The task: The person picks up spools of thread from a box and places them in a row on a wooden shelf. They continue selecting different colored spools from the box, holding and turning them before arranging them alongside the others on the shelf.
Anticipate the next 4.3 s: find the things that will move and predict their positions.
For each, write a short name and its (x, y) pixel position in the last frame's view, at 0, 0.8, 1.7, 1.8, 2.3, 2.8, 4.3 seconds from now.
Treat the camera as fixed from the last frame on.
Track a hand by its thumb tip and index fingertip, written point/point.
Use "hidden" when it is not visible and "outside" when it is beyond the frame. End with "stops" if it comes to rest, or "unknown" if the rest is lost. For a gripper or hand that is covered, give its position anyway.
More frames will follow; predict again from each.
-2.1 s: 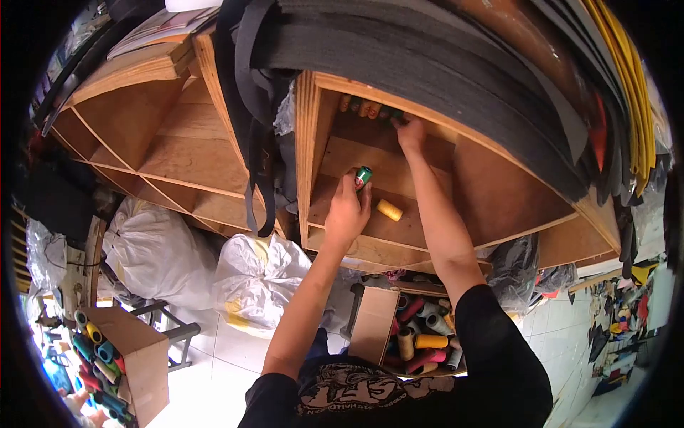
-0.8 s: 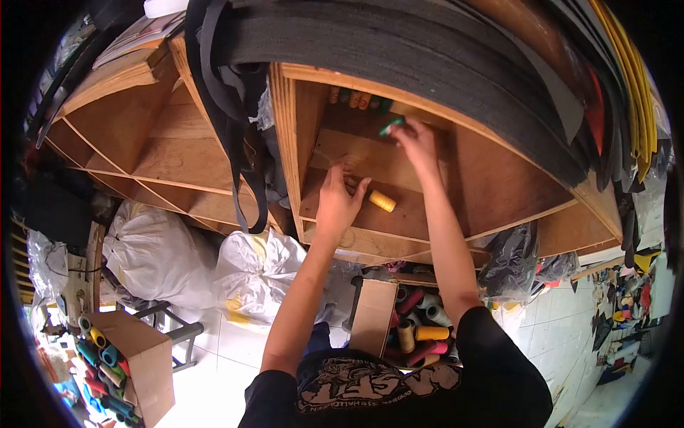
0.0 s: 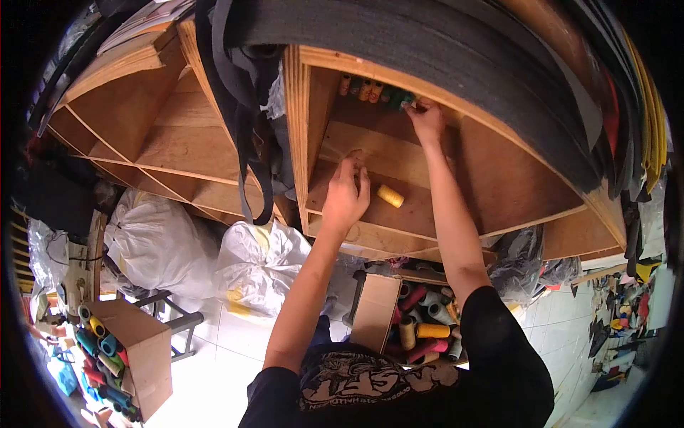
yellow thread spool: (390, 196) (432, 256) (433, 283) (435, 287) (453, 289) (444, 276) (417, 104)
left hand: (364, 172)/(358, 157) (421, 273)/(428, 241) (427, 297)/(424, 274) (426, 303)/(426, 280) (436, 304)/(443, 284) (438, 291)/(441, 275) (382, 197)/(379, 194)
right hand: (404, 104)/(415, 99) (440, 281)/(443, 251) (469, 328)/(480, 325) (468, 333)/(479, 331) (463, 304)/(450, 292) (447, 283)/(441, 275) (417, 102)/(423, 98)

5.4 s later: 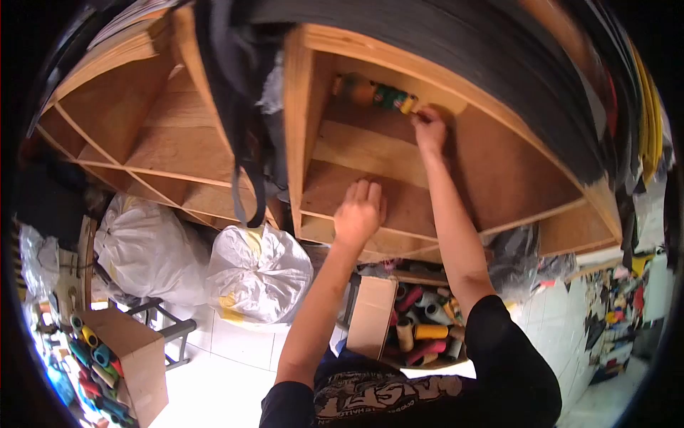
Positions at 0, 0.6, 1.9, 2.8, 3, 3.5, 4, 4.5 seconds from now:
navy thread spool: hidden hidden hidden hidden hidden (537, 358) (515, 382) hidden
yellow thread spool: hidden hidden hidden hidden hidden (535, 348) (510, 374) (528, 353)
left hand: (377, 197)/(376, 191) (432, 299)/(439, 294) (467, 345)/(470, 343) (457, 344)/(461, 342) (458, 343)/(461, 341) (512, 319)/(515, 318) (481, 312)/(485, 306) (515, 329)/(514, 334)
right hand: (413, 116)/(420, 112) (523, 320)/(522, 315) (474, 293)/(479, 290) (473, 294)/(480, 293) (478, 296)/(484, 294) (539, 353)/(537, 348) (514, 378)/(511, 375) (532, 358)/(534, 348)

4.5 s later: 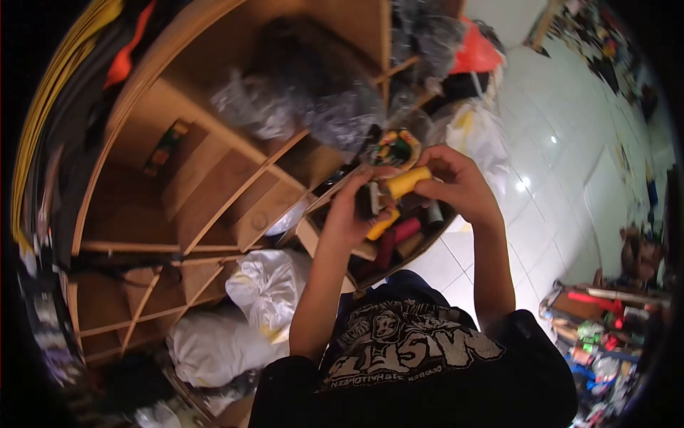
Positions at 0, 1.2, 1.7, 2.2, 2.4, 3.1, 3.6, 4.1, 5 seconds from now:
navy thread spool: hidden (191, 172) (188, 118) (187, 116) (189, 117) (166, 137) stops
yellow thread spool: (407, 182) (170, 206) (166, 210) (166, 210) (167, 211) (168, 197) (166, 195) (170, 195) (185, 130)
black thread spool: (363, 202) (174, 210) stops
left hand: (367, 170)/(386, 172) (182, 201)/(170, 197) (175, 200)/(163, 198) (175, 200)/(164, 199) (176, 200)/(165, 199) (180, 199)/(163, 199) (183, 200)/(177, 202) (178, 202)/(169, 199) (179, 201)/(170, 199)
right hand: (420, 183)/(418, 166) (190, 171)/(194, 158) (185, 122)/(186, 113) (186, 118)/(187, 109) (189, 120)/(190, 110) (174, 187)/(172, 180) (175, 196)/(176, 191) (178, 192)/(176, 181) (190, 131)/(190, 121)

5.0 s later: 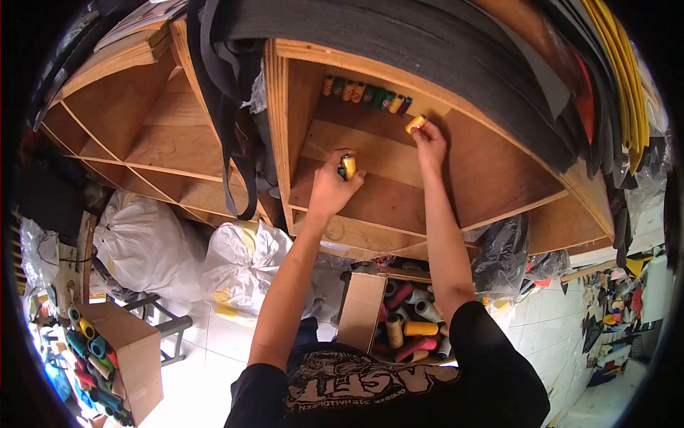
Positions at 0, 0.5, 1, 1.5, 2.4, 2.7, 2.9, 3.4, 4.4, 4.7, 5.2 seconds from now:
yellow thread spool: (416, 124) (413, 110) stops
yellow thread spool: (348, 166) (348, 166) (348, 165) (353, 167) (369, 167) (368, 168) (407, 140) (421, 114) stops
black thread spool: (341, 171) (341, 171) (341, 171) (345, 174) (347, 176) (347, 176) (346, 173) (343, 172) (345, 174) (351, 180) (414, 143)
left hand: (362, 172)/(352, 155) (362, 172)/(350, 155) (362, 172)/(350, 154) (371, 182)/(346, 138) (370, 185)/(363, 154) (371, 184)/(361, 154) (370, 182)/(356, 148) (364, 178)/(353, 147) (363, 175)/(348, 141) (364, 185)/(344, 137) (347, 170)/(337, 137)
right hand: (413, 128)/(419, 121) (412, 113)/(420, 108) (410, 115)/(418, 110) (358, 178)/(360, 167) (375, 173)/(369, 164) (372, 171)/(370, 162) (407, 142)/(410, 138) (421, 114)/(428, 110) (384, 149)/(383, 142) (349, 178)/(353, 174) (424, 138)/(423, 139)

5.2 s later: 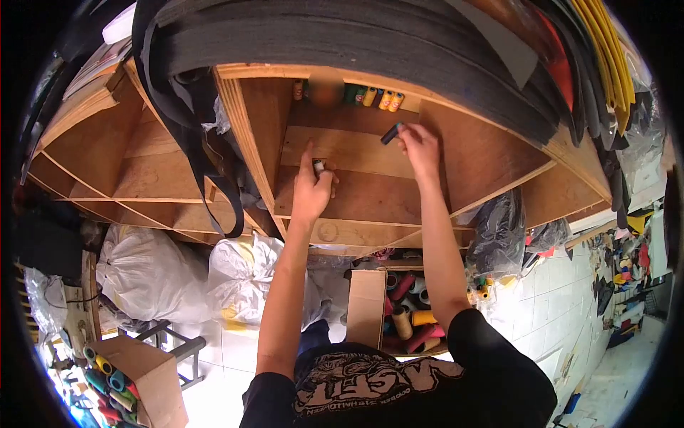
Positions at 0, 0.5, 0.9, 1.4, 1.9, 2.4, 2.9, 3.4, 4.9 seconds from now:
black thread spool: (391, 134) (405, 104) (404, 102) (402, 102) (402, 102) (402, 102) (402, 102) (402, 102) hidden
white thread spool: (320, 168) (318, 168) (318, 168) (329, 170) (345, 164) (413, 110) (407, 104) (405, 104) hidden
left hand: (326, 172)/(312, 140) (325, 173)/(310, 142) (324, 175)/(312, 142) (340, 175)/(308, 140) (347, 182)/(313, 137) (338, 174)/(306, 140) (335, 173)/(304, 140) (334, 171)/(305, 140) (459, 344)/(464, 339)
right hand: (400, 127)/(400, 128) (411, 91)/(414, 88) (406, 93)/(410, 89) (367, 131)/(367, 132) (355, 156)/(356, 146) (423, 92)/(426, 82) (409, 69)/(414, 55) (413, 75)/(417, 60) (482, 277)/(488, 269)

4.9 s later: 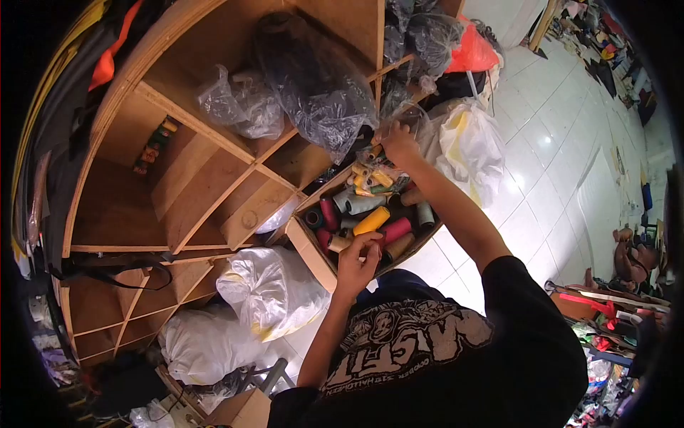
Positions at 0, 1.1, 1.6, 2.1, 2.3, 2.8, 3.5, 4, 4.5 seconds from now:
green thread spool: hidden hidden hidden hidden hidden hidden (377, 199) (260, 232) (203, 257)
beige thread spool: hidden hidden hidden hidden hidden hidden (362, 219) (255, 253) (208, 276)
yellow thread spool: hidden hidden hidden hidden hidden hidden (390, 236) (272, 238) (220, 244)
left hand: (376, 246)/(378, 236) (390, 238)/(393, 228) (382, 239)/(386, 228) (375, 230)/(380, 221) (372, 234)/(375, 223) (370, 227)/(374, 217) (337, 198)/(365, 178) (265, 242)/(265, 224) (225, 263)/(196, 246)
right hand: (390, 146)/(392, 133) (381, 171)/(384, 165) (389, 175)/(385, 162) (381, 169)/(375, 164) (380, 167)/(376, 159) (382, 171)/(381, 161) (369, 230)/(358, 197) (276, 251)/(256, 193) (222, 249)/(221, 214)

